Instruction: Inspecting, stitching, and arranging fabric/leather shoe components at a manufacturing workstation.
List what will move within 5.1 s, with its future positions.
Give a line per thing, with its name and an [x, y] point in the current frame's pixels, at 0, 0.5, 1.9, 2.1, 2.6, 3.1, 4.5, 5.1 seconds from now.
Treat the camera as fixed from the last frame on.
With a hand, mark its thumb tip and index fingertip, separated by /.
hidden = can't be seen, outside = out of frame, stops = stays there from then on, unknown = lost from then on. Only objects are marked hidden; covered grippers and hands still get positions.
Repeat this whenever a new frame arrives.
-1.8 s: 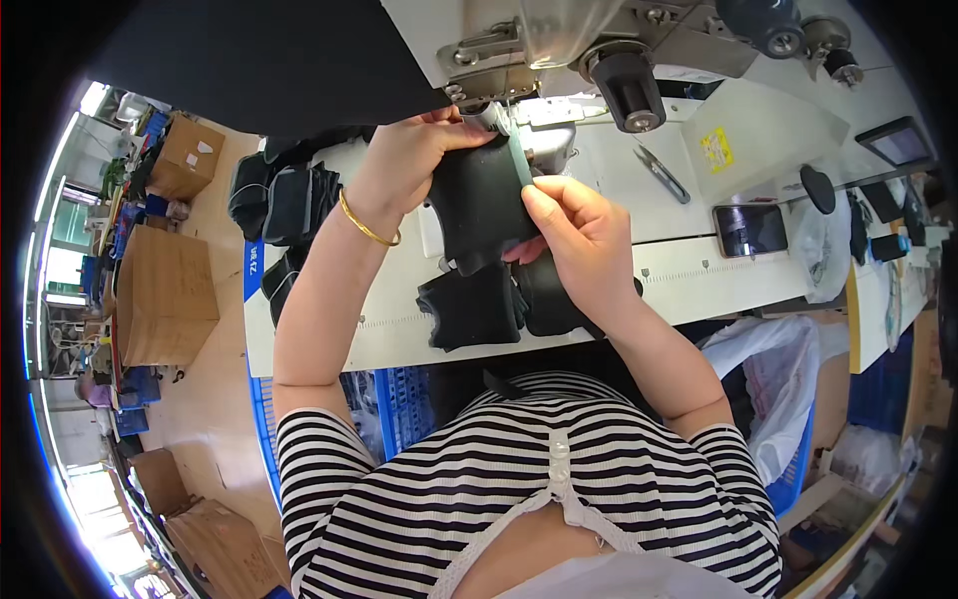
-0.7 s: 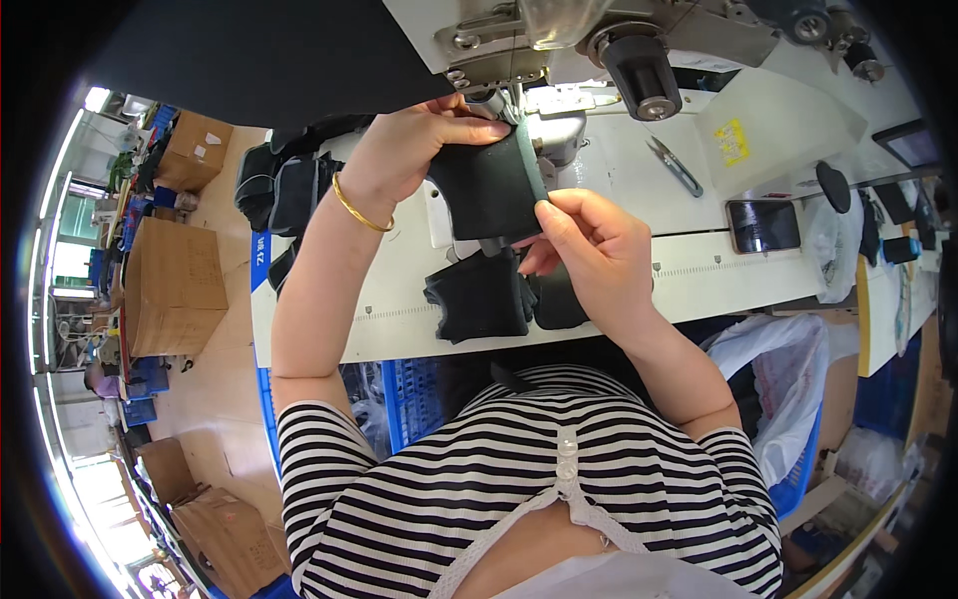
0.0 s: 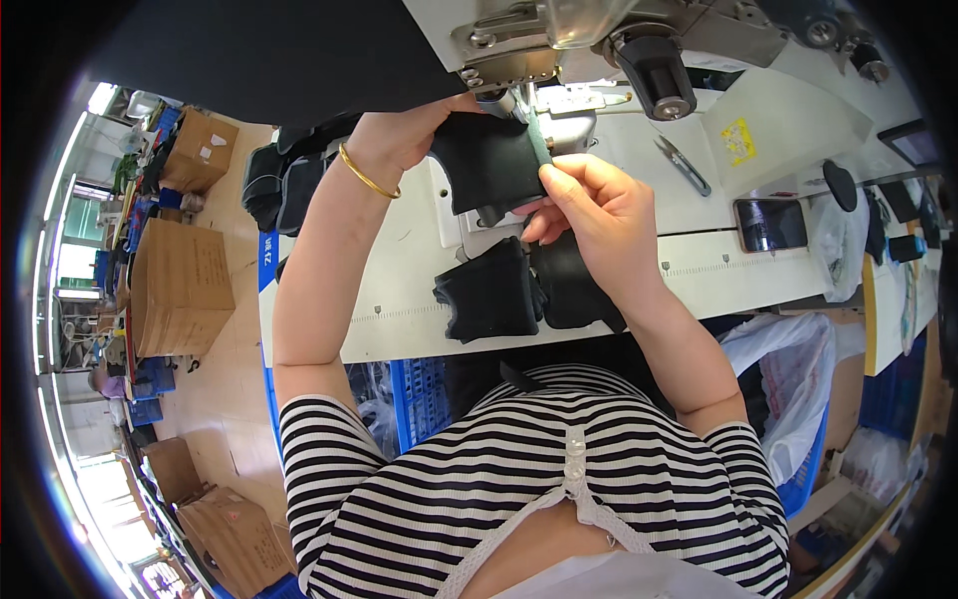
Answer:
black shoe panel with grey edge: [491, 160] [518, 150] [508, 140] [512, 137] [512, 136] [506, 126] [507, 138] [496, 121]
left hand: [484, 97]/[486, 74] [490, 129]/[466, 103] [518, 197]/[541, 171] [512, 188]/[532, 163] [507, 192]/[522, 158] [493, 156]/[518, 139] [498, 126]/[505, 118] [483, 129]/[486, 105]
right hand: [551, 171]/[536, 176] [545, 158]/[527, 162] [553, 171]/[543, 187] [553, 169]/[546, 190] [551, 161]/[540, 185] [554, 168]/[537, 178] [549, 202]/[536, 217] [625, 256]/[648, 229]

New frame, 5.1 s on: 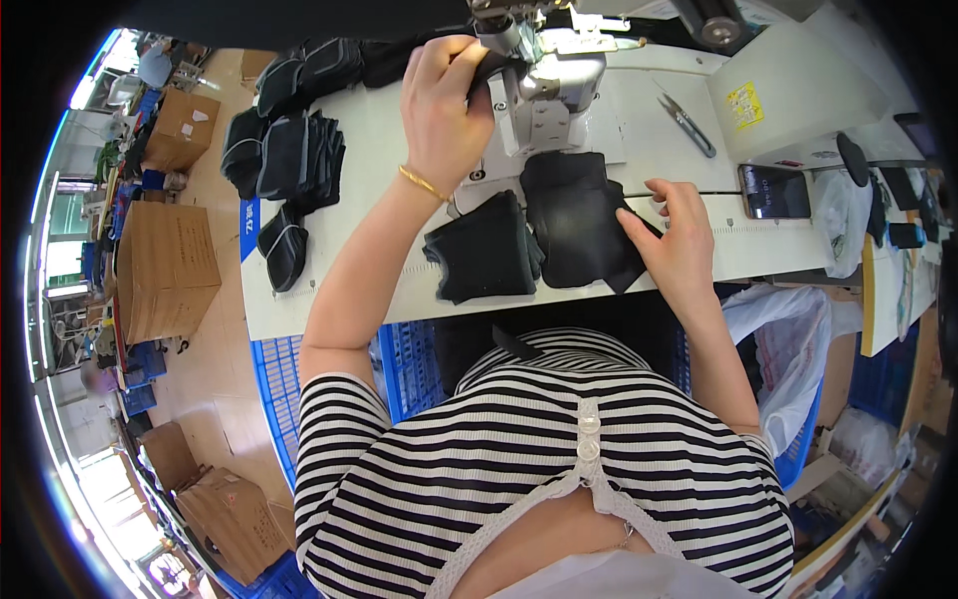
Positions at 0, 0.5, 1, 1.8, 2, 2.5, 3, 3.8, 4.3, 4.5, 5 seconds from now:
black shoe panel with grey edge: [494, 69] [399, 187] [391, 191] stops
black shoe panel with grey edge: [481, 250] [481, 250] [503, 249] [506, 265] [542, 293] [554, 219] [553, 223] [569, 249] [612, 305] [614, 284] [568, 244]
black leather shoe piece: [581, 229] [555, 233] [525, 243] [500, 246] [457, 217] [599, 215] [593, 261] hidden hidden hidden hidden
left hand: [479, 79]/[483, 53] [379, 222]/[397, 183] [496, 227]/[490, 207] [507, 262]/[522, 247] [531, 261]/[532, 250] [530, 185]/[521, 175] [547, 170]/[540, 155] [503, 181]/[505, 155] [451, 210]/[454, 179] [531, 193]/[535, 156] [557, 197]/[556, 185]
right hand: [628, 216]/[652, 188] [606, 232]/[626, 201] [623, 211]/[627, 206] [623, 204]/[626, 194] [613, 192]/[615, 174] [579, 194]/[574, 181] [578, 179]/[576, 169] [599, 164]/[591, 161] [639, 199]/[632, 188] [633, 218]/[625, 208] [588, 202]/[583, 194]

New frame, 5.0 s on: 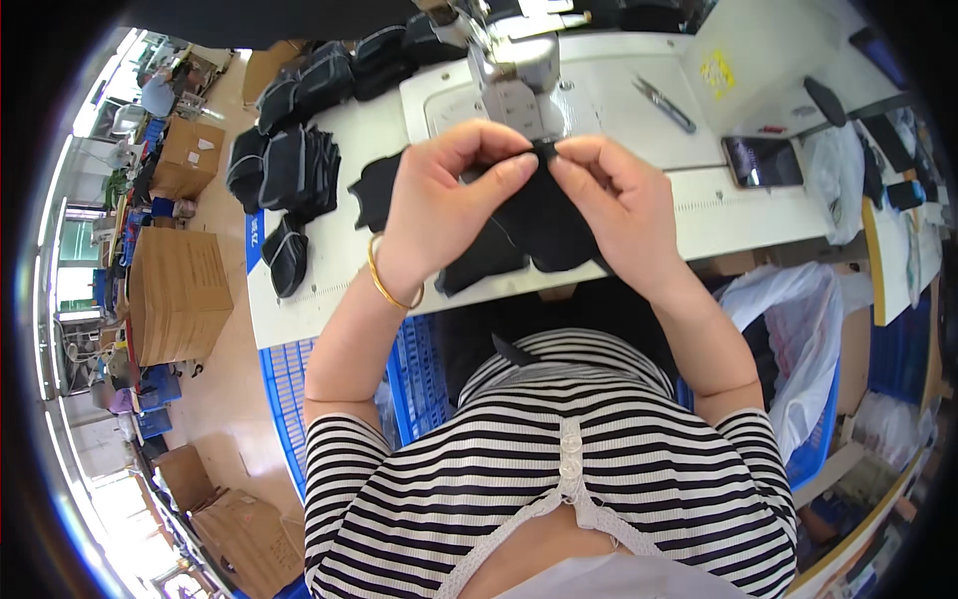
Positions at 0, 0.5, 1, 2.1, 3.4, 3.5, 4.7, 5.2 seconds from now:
black shoe panel with grey edge: [539, 207] [504, 167] [489, 144] [474, 121] [472, 111] [471, 112] [454, 90] [481, 86]
left hand: [527, 166]/[526, 156] [486, 124]/[486, 117] [469, 100]/[467, 92] [475, 63]/[473, 56] [469, 66]/[466, 57] [471, 67]/[469, 57] [428, 34]/[433, 21] [483, 112]/[471, 71]
right hand: [557, 167]/[554, 161] [536, 155]/[536, 144] [542, 145]/[541, 146] [534, 109]/[524, 115] [529, 134]/[521, 143] [530, 134]/[521, 143] [510, 87]/[503, 95] [510, 94]/[503, 94]

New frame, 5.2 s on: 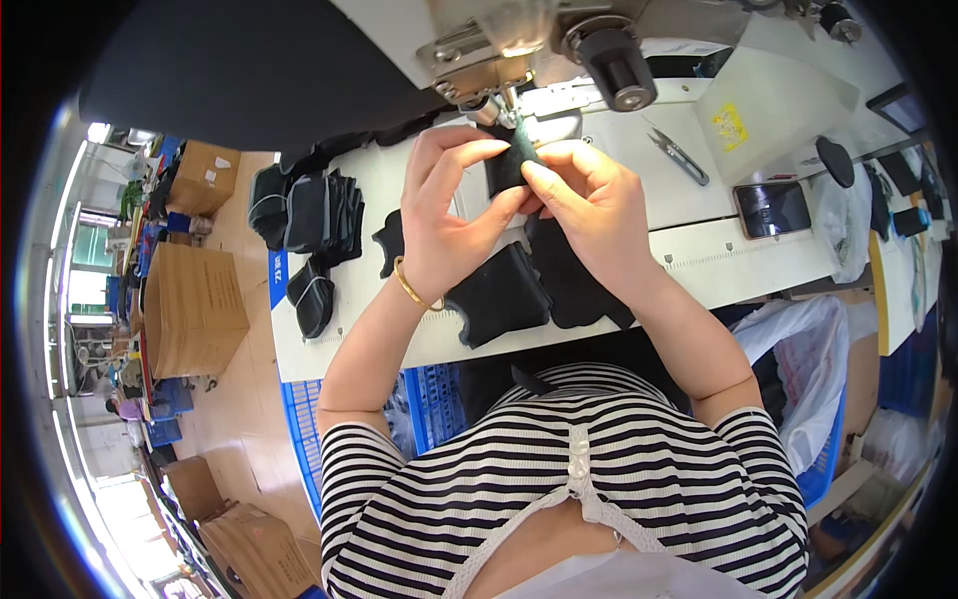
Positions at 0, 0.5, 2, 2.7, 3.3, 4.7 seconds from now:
black shoe panel with grey edge: [509, 162] [506, 141] [496, 135] [496, 141] [484, 142] [402, 244]
black leather shoe piece: [578, 280] [578, 280] [578, 280] [578, 280] [578, 280] [546, 282]
left hand: [510, 186]/[499, 149] [516, 185]/[523, 167] [497, 181]/[507, 148] [493, 143]/[499, 123] [482, 139]/[477, 118] [516, 277]/[516, 265]
right hand: [536, 172]/[529, 168] [549, 175]/[540, 182] [537, 165]/[525, 187] [538, 180]/[526, 197] [601, 191]/[597, 190] [593, 241]/[601, 232]

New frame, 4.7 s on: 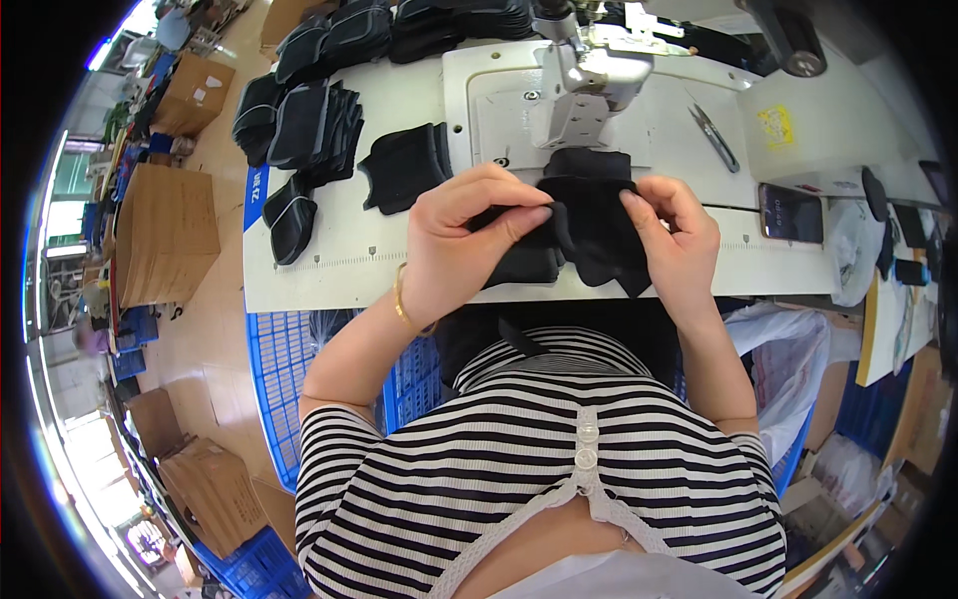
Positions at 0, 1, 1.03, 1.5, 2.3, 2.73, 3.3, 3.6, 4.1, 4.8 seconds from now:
black shoe panel with grey edge: [516, 240] [594, 236] [594, 236] [571, 192] [552, 162] [543, 128] [545, 126] [540, 124] [534, 119] [532, 112]
black leather shoe piece: [602, 232] [702, 245] [702, 245] [688, 254] hidden hidden hidden hidden hidden hidden
left hand: [538, 221]/[543, 208] [592, 191]/[589, 169] [590, 192]/[589, 170] [554, 142]/[550, 126] [556, 93]/[553, 86] [556, 60]/[555, 52] [548, 58]/[551, 47] [548, 53]/[549, 43] stops
right hand: [626, 199]/[635, 192] [619, 205]/[616, 193] [618, 205]/[617, 192] [619, 210]/[613, 198] [611, 179]/[604, 175] [616, 138]/[598, 137] [616, 137]/[598, 139] [615, 136]/[595, 136] [607, 155]/[589, 153] [607, 150]/[586, 153]

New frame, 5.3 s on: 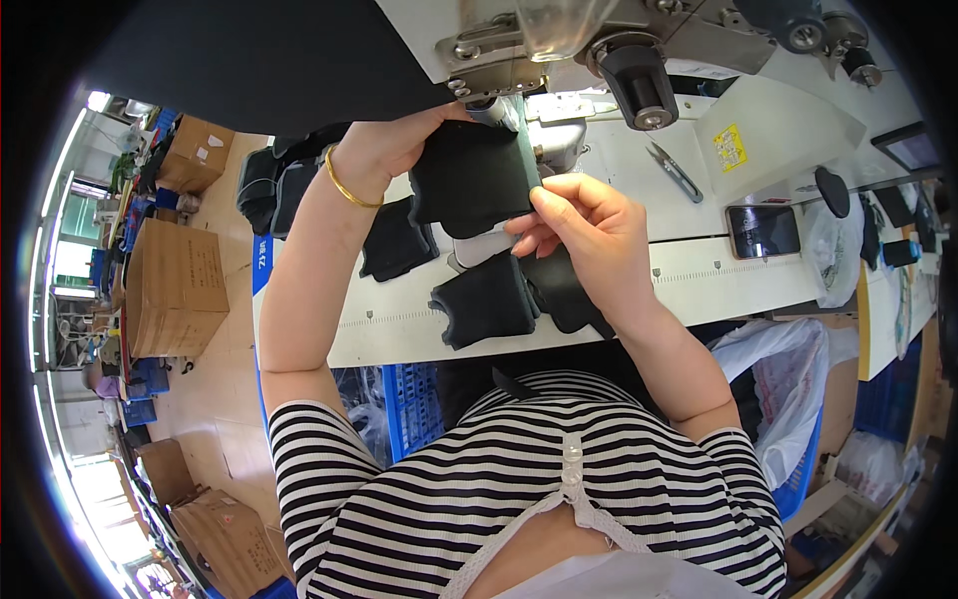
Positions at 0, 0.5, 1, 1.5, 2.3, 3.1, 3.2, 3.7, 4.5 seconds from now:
black shoe panel with grey edge: [473, 177] [474, 159] [506, 168] [508, 148] [505, 151] [503, 136] [501, 131] [501, 134] [499, 141]
left hand: [473, 113]/[479, 88] [449, 100]/[455, 79] [514, 191]/[512, 152] [513, 202]/[527, 176] [498, 199]/[519, 178] [490, 183]/[507, 150] [492, 175]/[506, 144] [489, 146]/[499, 130] [488, 142]/[497, 127]
right hand: [542, 193]/[526, 200] [541, 171]/[521, 175] [540, 188]/[529, 175] [547, 183]/[535, 188] [544, 181]/[537, 201] [541, 173]/[521, 187] [542, 180]/[522, 193] [536, 187]/[523, 202] [536, 204]/[524, 220]

